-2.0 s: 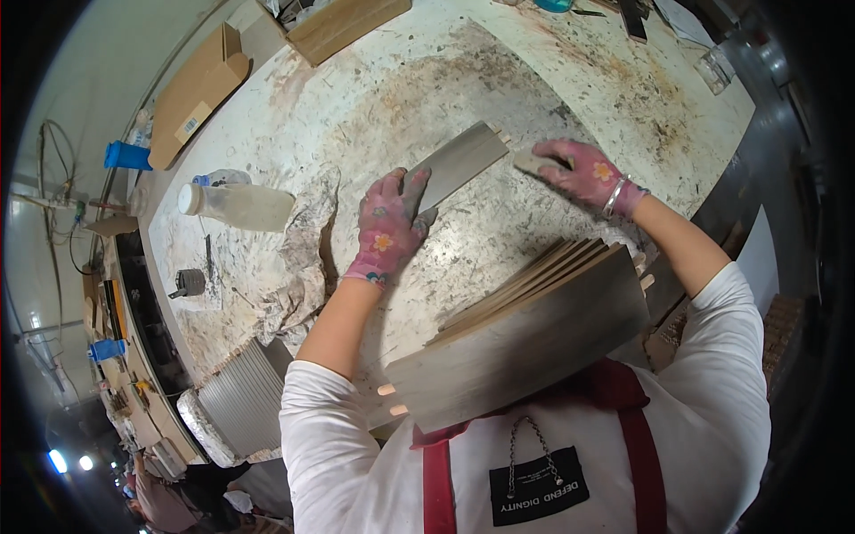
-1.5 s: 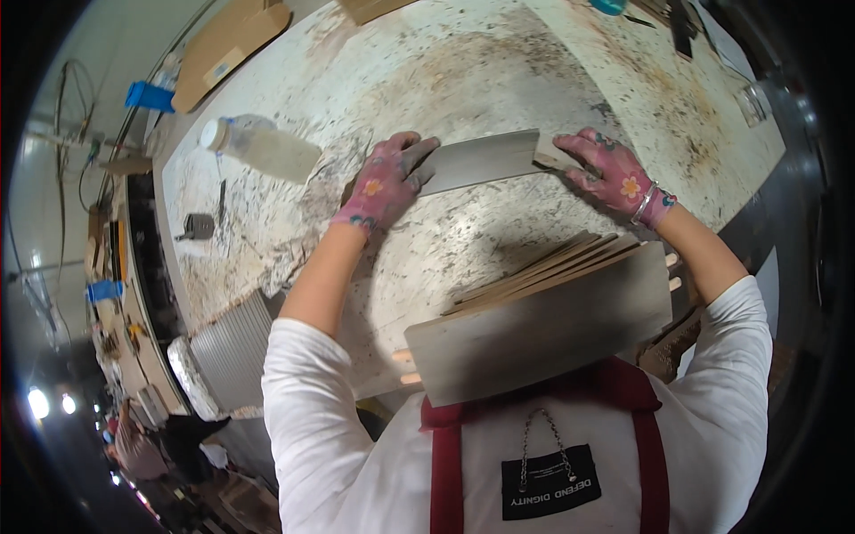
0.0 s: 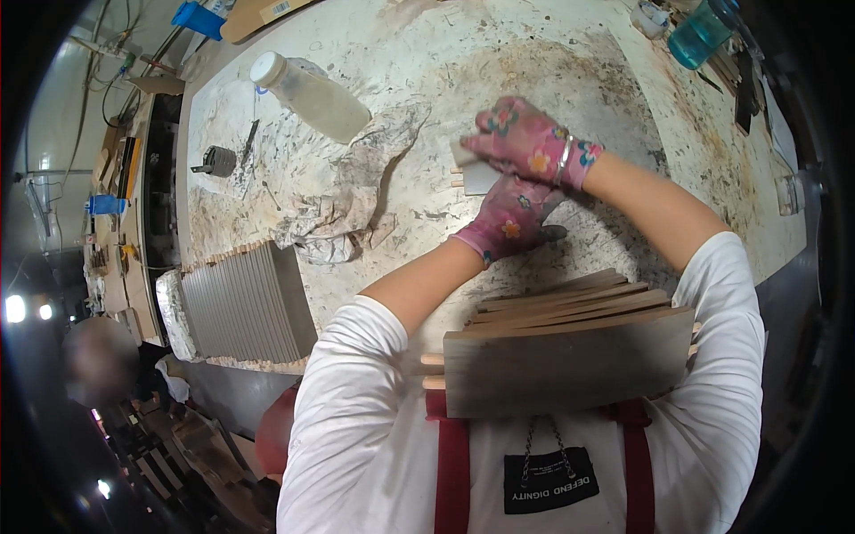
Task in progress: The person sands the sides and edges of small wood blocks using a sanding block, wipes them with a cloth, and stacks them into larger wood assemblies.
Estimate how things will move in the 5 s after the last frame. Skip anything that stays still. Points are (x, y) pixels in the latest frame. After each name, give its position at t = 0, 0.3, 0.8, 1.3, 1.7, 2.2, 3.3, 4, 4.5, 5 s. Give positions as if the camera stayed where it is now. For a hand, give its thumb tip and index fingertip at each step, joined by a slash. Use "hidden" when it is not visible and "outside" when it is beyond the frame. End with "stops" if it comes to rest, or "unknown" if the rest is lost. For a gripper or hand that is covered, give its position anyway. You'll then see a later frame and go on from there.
gray wood board with dowels: (514, 180) (538, 169) (535, 167) (525, 180) (529, 183) (526, 179) (523, 135) (528, 137) (535, 167) (531, 165)
small sanding block: (466, 151) (583, 93) (616, 146) (603, 142) (602, 143) (607, 143) (579, 111) (598, 136) (477, 172) (485, 139)
left hand: (563, 232)/(565, 188) (544, 178)/(544, 152) (560, 174)/(558, 126) (536, 152)/(531, 155) (576, 150)/(560, 143) (534, 104)/(534, 114) (502, 164)/(511, 121) (526, 159)/(531, 120) (565, 214)/(568, 187) (551, 224)/(565, 183)
right hand: (494, 161)/(475, 142) (590, 97)/(588, 79) (624, 157)/(625, 139) (618, 153)/(607, 143) (621, 151)/(607, 142) (623, 153)/(610, 146) (587, 118)/(590, 106) (614, 140)/(615, 121) (501, 183)/(479, 164) (500, 143)/(493, 127)

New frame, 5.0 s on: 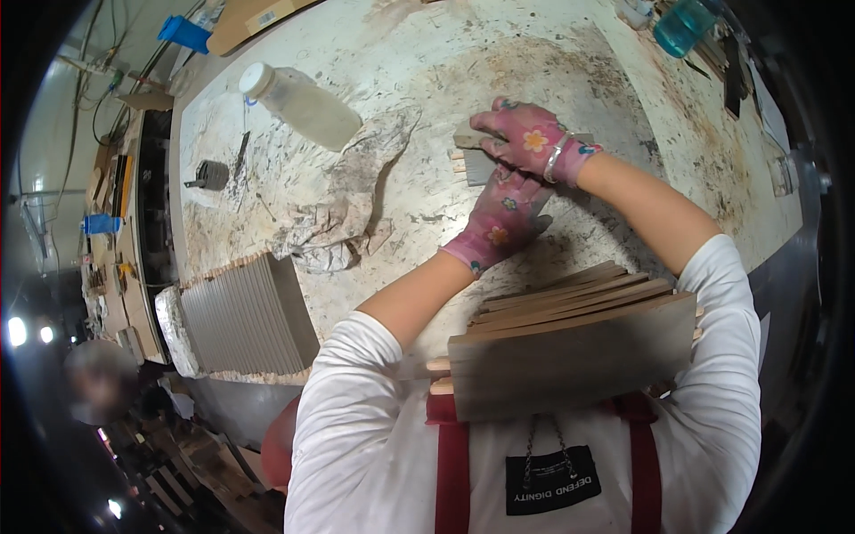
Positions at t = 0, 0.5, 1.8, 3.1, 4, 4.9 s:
gray wood board with dowels: (521, 163) (533, 155) (734, 168) (578, 327) (554, 248) (451, 196)
small sanding block: (473, 140) (626, 126) (606, 129) stops
stack of gray wood boards with dowels: (572, 347) (572, 347) (572, 347) (572, 347) (552, 279) (475, 236)
left hand: (546, 220)/(556, 178) (492, 178)/(501, 130) (506, 401)/(563, 370) (363, 366)/(408, 252) (461, 322)/(455, 306) (448, 304)/(441, 288)
right hand: (489, 144)/(480, 128) (636, 131)/(634, 116) (799, 299)/(808, 196) (762, 315)/(734, 230) (687, 261)/(657, 222) (631, 250)/(617, 230)

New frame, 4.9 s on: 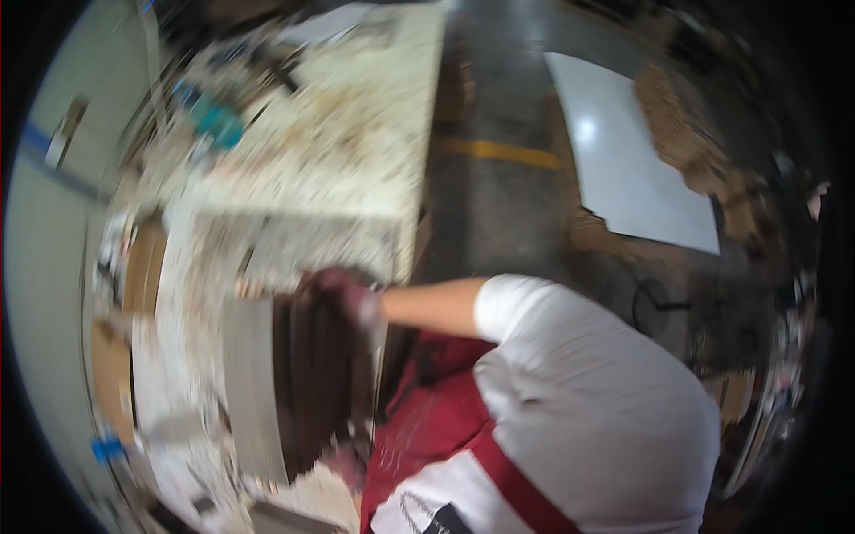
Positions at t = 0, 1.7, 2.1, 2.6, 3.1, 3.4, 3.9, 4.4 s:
gray wood board with dowels: (254, 387) (282, 346) (289, 349) (256, 403) (250, 396) (255, 406) (258, 402) (266, 397)
stack of gray wood boards with dowels: (291, 384) (287, 360) (295, 362) (257, 406) (255, 400) (258, 404) (262, 402) (269, 395)
left hand: (361, 418)/(350, 416) (250, 394)/(268, 378) (249, 391)/(251, 377) (239, 444)/(213, 411) (210, 438)/(197, 447) (204, 428)/(193, 417) (193, 445)/(202, 420) (202, 449)/(207, 428)
right hand: (318, 280)/(302, 286) (380, 300)/(367, 315) (371, 291)/(371, 311) (220, 390)/(213, 371) (218, 370)/(185, 348) (241, 418)/(186, 406) (238, 414)/(194, 402) (232, 409)/(189, 396)

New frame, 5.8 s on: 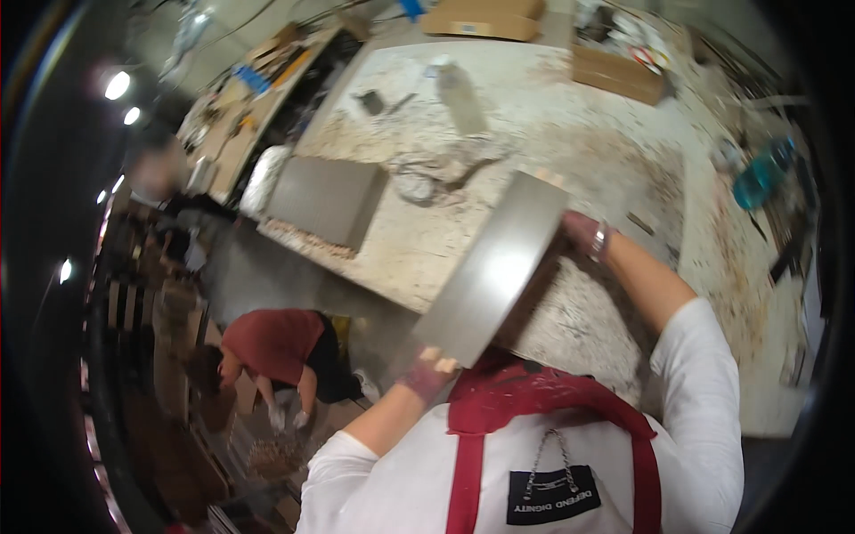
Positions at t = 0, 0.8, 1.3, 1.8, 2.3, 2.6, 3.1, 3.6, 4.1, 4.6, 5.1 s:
gray wood board with dowels: (494, 267) (547, 346) (541, 423) (504, 478) outside outside outside outside outside outside outside
stack of gray wood boards with dowels: (501, 274) (549, 341) (546, 408) (508, 463) outside outside outside outside outside outside outside
left hand: (456, 347)/(463, 330) (455, 349)/(467, 358) (484, 349)/(503, 343) (562, 415)/(556, 434) outside outside outside outside outside outside outside
right hand: (545, 213)/(540, 226) (595, 286)/(582, 283) (635, 387)/(649, 373) (558, 506)/(554, 489) outside outside outside outside outside outside outside

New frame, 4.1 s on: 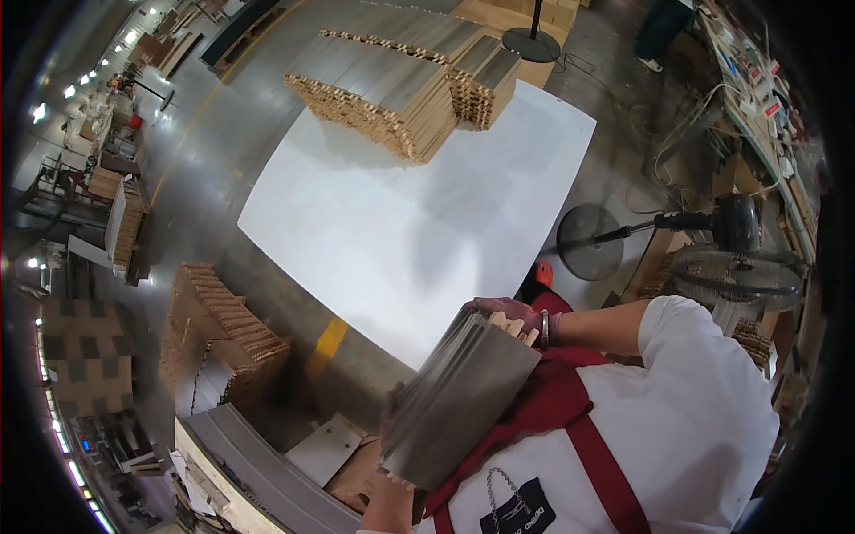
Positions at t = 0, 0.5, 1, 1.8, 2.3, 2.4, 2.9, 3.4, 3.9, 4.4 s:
gray wood board with dowels: (468, 407) (503, 226) (527, 125) (525, 97) (525, 98) (519, 100) (519, 90) (518, 77) stops
stack of gray wood boards with dowels: (457, 398) (491, 247) (524, 144) (522, 116) (522, 117) (518, 118) (520, 109) (511, 94) stops
left hand: (386, 400)/(408, 383) (428, 256)/(452, 248) (480, 149)/(499, 147) (485, 130)/(497, 132) (483, 138)/(491, 138) (482, 143)/(491, 144) (487, 139)/(495, 138) (484, 120)/(472, 115) (519, 98)/(518, 80) (519, 98)/(512, 79)
right hand: (484, 300)/(488, 306) (502, 203)/(496, 214) (562, 132)/(548, 137) (550, 100)/(541, 104) (537, 106)/(534, 106) (533, 104)/(534, 102) (539, 117)/(530, 122) (532, 102)/(520, 108) (589, 183)/(577, 182) (558, 194)/(544, 195)

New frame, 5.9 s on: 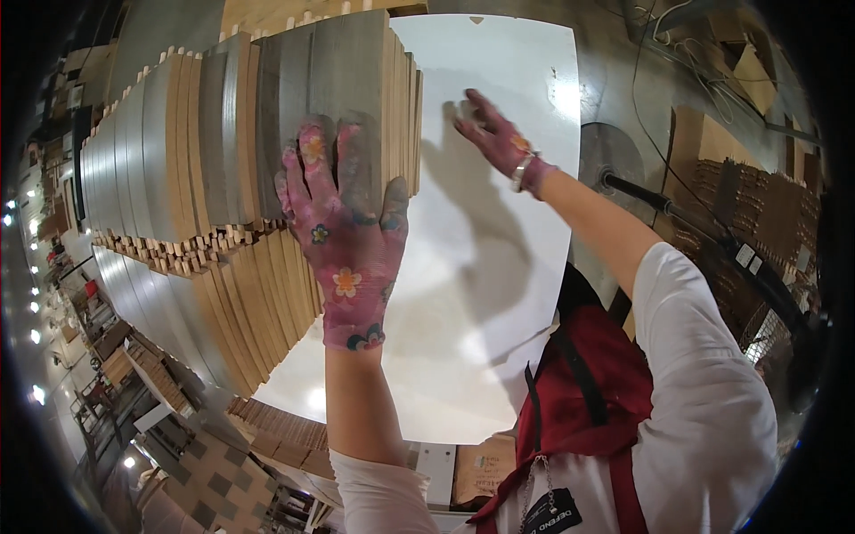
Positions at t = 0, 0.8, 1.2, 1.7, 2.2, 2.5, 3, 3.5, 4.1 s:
gray wood board with dowels: (347, 107) (347, 107) (347, 107) (361, 122) (370, 131) (391, 138) (229, 126) (225, 130) (219, 123)
left hand: (395, 181)/(355, 125) (405, 181)/(348, 128) (336, 178)/(279, 130) (388, 243)/(314, 239) (407, 245)/(352, 216) (416, 267)/(378, 237) (227, 268)/(219, 230) (248, 217)/(197, 201) (384, 216)/(376, 198)
right hand: (468, 121)/(474, 89) (434, 70)/(430, 52) (412, 64)/(414, 38) (375, 41)/(387, 5) (405, 23)/(400, 16) (427, 29)/(416, 21) (234, 12)/outside (237, 133)/(241, 112) (394, 38)/(396, 30)

